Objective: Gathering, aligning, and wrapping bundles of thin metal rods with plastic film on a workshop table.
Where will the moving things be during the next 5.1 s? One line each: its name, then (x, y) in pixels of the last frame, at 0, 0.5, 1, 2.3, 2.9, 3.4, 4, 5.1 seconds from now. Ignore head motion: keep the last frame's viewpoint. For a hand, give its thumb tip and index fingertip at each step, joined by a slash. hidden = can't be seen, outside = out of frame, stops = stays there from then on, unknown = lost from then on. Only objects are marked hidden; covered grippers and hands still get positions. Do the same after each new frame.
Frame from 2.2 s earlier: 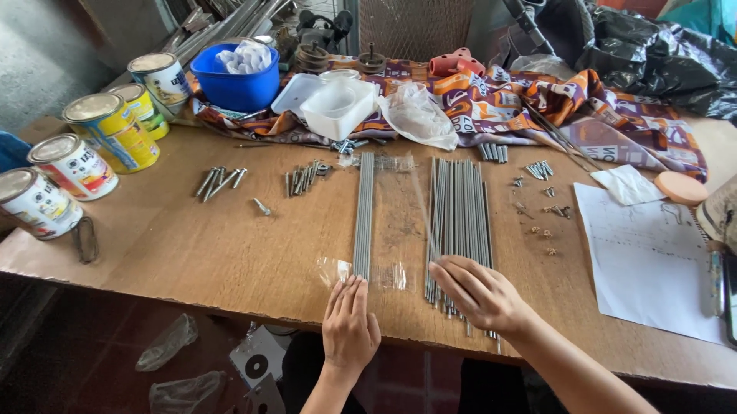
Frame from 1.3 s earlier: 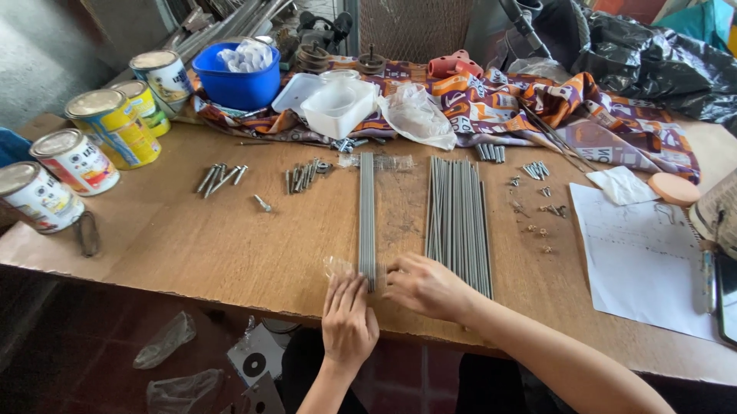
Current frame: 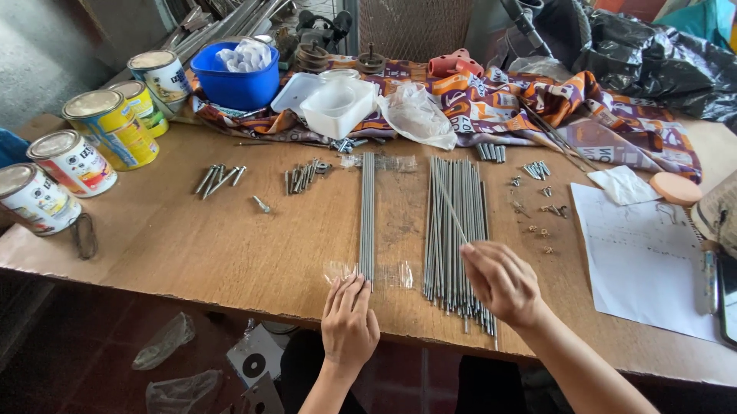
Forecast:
small bundle of metal rods: (367, 221) (367, 221) (367, 221) (368, 216) (371, 219) (389, 220) (374, 224) (365, 235)
clear plastic film strip: (374, 275) (374, 275) (374, 275) (374, 275) (378, 273) (375, 286) (368, 290) (373, 298)
thin metal rod: hidden hidden hidden hidden (407, 191) (466, 166) (538, 120) (501, 238)
left hand: (363, 303)/(368, 281) (362, 304)/(367, 282) (358, 307)/(360, 275) (360, 307)/(358, 273) (362, 305)/(365, 278) (364, 298)/(370, 282) (361, 304)/(364, 287) (365, 323)/(364, 304)
right hand: (463, 260)/(467, 250) (454, 301)/(452, 283) (384, 296)/(385, 279) (383, 283)/(369, 276) (430, 227)/(428, 223) (536, 169)/(531, 170) (566, 157)/(558, 161) (415, 314)/(412, 296)

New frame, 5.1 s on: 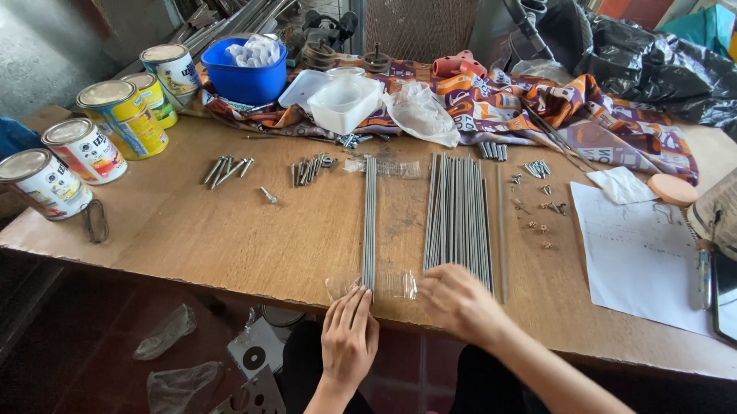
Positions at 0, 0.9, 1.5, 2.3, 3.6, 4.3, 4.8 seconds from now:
clear plastic film strip: (375, 284) (375, 284) (375, 284) (365, 299) stops
thin metal rod: (502, 230) (486, 223) hidden hidden hidden hidden hidden
left hand: (368, 310)/(368, 291) (370, 318)/(373, 298) (371, 318)/(373, 295) (357, 327)/(363, 317) (365, 319)/(366, 318) stops
right hand: (417, 302)/(415, 285) (483, 239)/(484, 227) (429, 234)/(442, 204) (378, 326)/(367, 314) (470, 282)/(468, 272) (469, 293)/(464, 278) (399, 326)/(395, 306)

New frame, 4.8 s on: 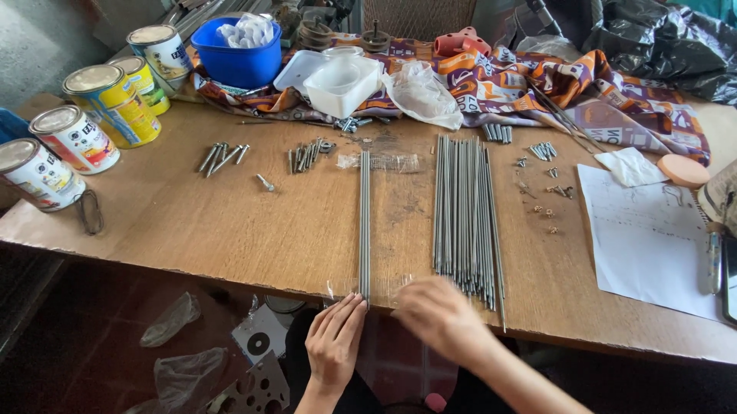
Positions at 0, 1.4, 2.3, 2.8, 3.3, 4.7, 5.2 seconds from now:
thin metal rod: hidden hidden hidden hidden hidden (375, 239) (453, 208)
right hand: (402, 315)/(398, 295) (476, 282)/(474, 273) (433, 297)/(427, 283) (366, 316)/(363, 298) (371, 314)/(359, 300) (409, 335)/(404, 321) (464, 298)/(461, 285)

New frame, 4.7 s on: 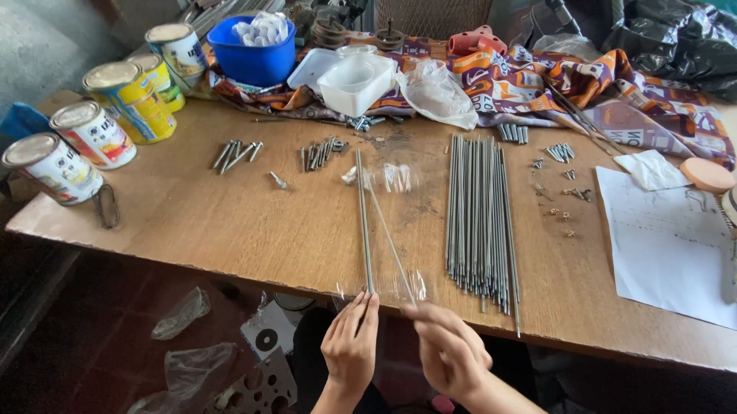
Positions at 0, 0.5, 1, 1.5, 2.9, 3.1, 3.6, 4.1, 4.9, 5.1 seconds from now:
clear plastic film strip: (382, 287) (382, 287) (382, 287) (381, 294) (377, 294) (377, 295) (371, 334) (343, 296) (192, 306) hidden
thin metal rod: (390, 239) (470, 209) hidden hidden hidden hidden hidden hidden hidden hidden
thin metal rod: hidden hidden hidden hidden (361, 229) (362, 230) (381, 260) hidden hidden hidden
left hand: (373, 303)/(376, 296) (377, 303)/(375, 297) (370, 310)/(371, 301) (371, 325)/(369, 310) (370, 319)/(370, 312) (373, 318)/(373, 314) (396, 365)/(401, 357) (344, 328)/(342, 314) (197, 325)/(183, 305) (327, 269)/(318, 246)
right hand: (424, 338)/(420, 324) (480, 301)/(477, 288) (475, 290)/(469, 275) (381, 325)/(376, 309) (482, 282)/(483, 267) (478, 283)/(480, 271) (395, 304)/(384, 286) (464, 263)/(466, 238) (477, 231)/(477, 206) (456, 224)/(453, 206)

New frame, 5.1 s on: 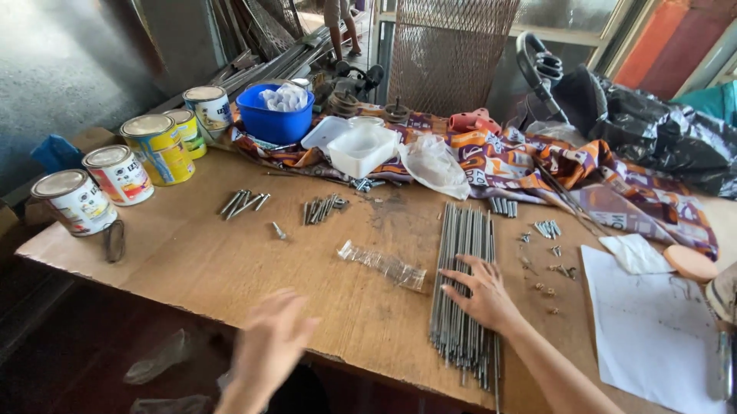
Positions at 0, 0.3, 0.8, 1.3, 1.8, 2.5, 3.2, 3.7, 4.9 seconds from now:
clear plastic film strip: (382, 265) (386, 263) (317, 252) (328, 252) stops
rubber band: hidden hidden hidden hidden (541, 289) (540, 281) (475, 267) (478, 263) (464, 265)
left hand: (313, 323)/(307, 299) (408, 286)/(401, 261) (366, 246)/(336, 248) (449, 252)/(436, 256) (440, 245)/(435, 242) (440, 244)/(438, 238) (477, 276)/(478, 266) (471, 272)/(477, 263) (470, 266)/(462, 256)
right hand: (444, 289)/(442, 271) (440, 287)/(442, 272) (454, 267)/(460, 256) (521, 245)/(521, 252) (539, 260)/(547, 256) (539, 281)/(541, 273) (479, 271)/(486, 257) (478, 269)/(483, 257) (469, 272)/(468, 262)

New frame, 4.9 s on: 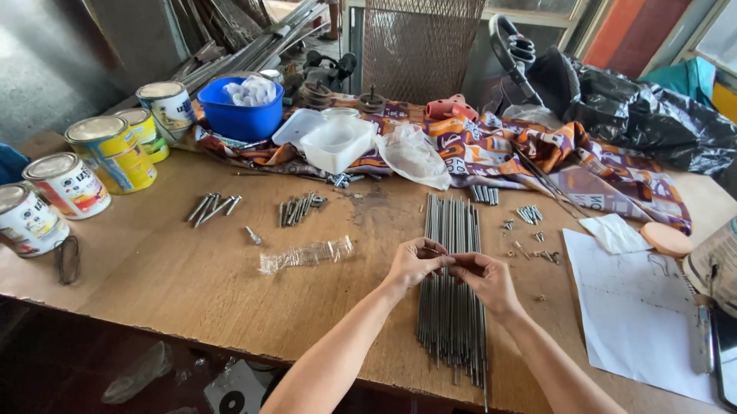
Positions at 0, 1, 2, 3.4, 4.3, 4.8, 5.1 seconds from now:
rubber band: (447, 261) (449, 255) (468, 261) (541, 284) (542, 282) hidden hidden
left hand: (454, 261)/(445, 251) (449, 251)/(448, 254) (457, 259)/(446, 268) (430, 249)/(427, 245) (423, 237)/(421, 244) (428, 242)/(427, 243) (427, 245)/(426, 243)
right hand: (453, 267)/(451, 258) (458, 262)/(456, 261) (484, 248)/(480, 267) (501, 247)/(506, 240) (501, 247)/(499, 253) (465, 248)/(484, 248) (431, 250)/(455, 245)

